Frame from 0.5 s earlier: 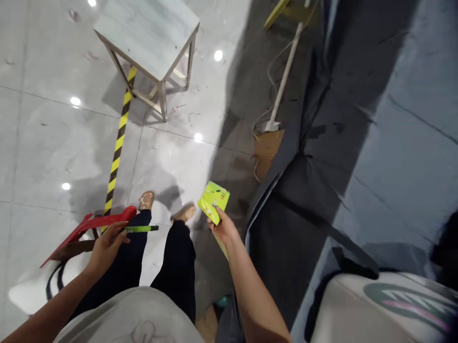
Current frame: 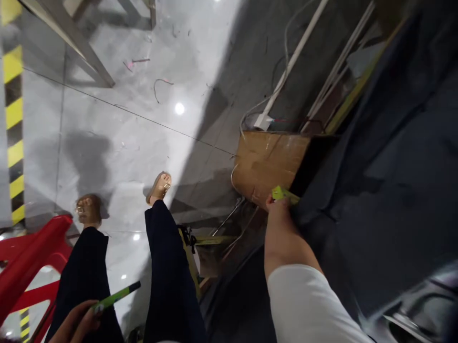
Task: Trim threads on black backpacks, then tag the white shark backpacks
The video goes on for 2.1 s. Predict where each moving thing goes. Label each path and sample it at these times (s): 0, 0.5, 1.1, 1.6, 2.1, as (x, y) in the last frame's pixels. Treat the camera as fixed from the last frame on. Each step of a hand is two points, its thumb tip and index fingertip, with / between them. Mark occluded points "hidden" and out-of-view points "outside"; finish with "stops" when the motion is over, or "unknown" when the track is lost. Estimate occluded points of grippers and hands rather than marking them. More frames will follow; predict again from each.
green marker pen: (117, 296) (136, 262) outside outside outside
left hand: (91, 306)/(91, 305) (118, 276)/(112, 270) outside unknown

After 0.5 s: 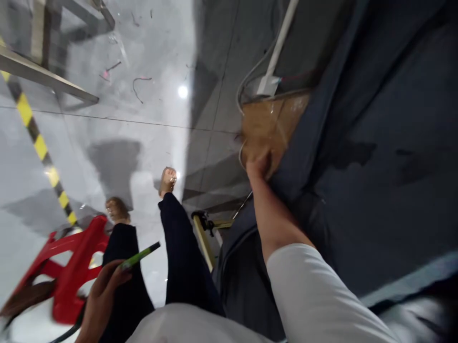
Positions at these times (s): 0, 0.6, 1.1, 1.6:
green marker pen: (140, 256) outside outside outside
left hand: (122, 268)/(122, 263) outside unknown
right hand: (248, 146)/(242, 148) outside outside outside

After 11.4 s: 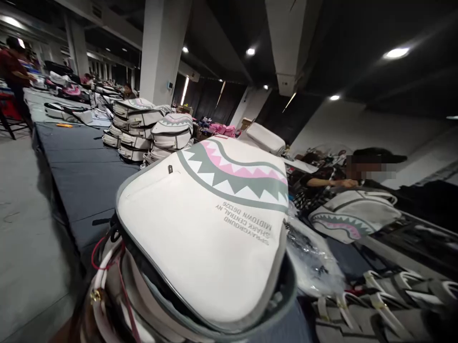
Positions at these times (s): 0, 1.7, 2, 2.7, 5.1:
stack of white shark backpacks: hidden hidden hidden (281, 301) (267, 250)

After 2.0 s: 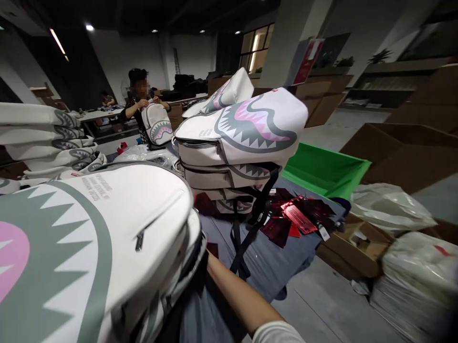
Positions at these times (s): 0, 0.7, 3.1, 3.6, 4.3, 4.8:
stack of white shark backpacks: hidden (156, 227) (118, 219) stops
bunch of red hang tags: (295, 216) (295, 216) hidden outside outside outside

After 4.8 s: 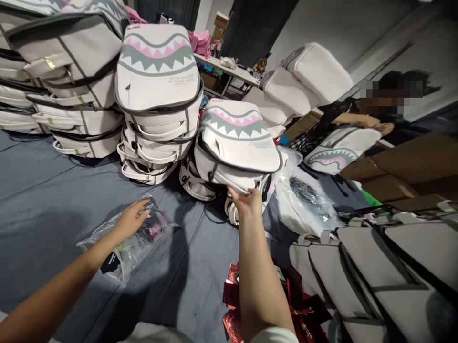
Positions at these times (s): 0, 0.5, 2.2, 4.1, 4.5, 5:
clear plastic bag of small parts: (130, 240) (104, 224) stops
white shark backpack: (237, 151) (239, 145) (312, 218) (349, 269) stops
white shark backpack: (261, 198) (261, 198) hidden (292, 260) stops
white shark backpack: hidden hidden (230, 145) (230, 145) (203, 224) (195, 228)
left hand: (149, 212)/(150, 203) (191, 140)/(202, 149) unknown

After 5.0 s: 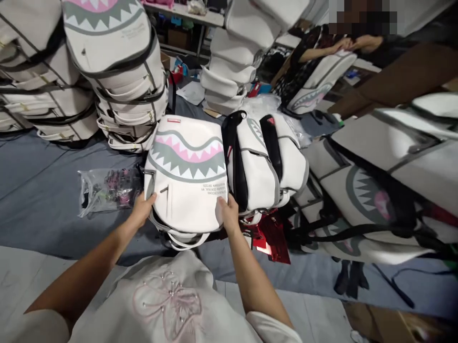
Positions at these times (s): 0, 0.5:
white shark backpack: (286, 154) (296, 149)
left hand: (158, 194)/(155, 190) (157, 187)/(139, 170)
right hand: (218, 196)/(217, 193) (270, 190)/(280, 185)

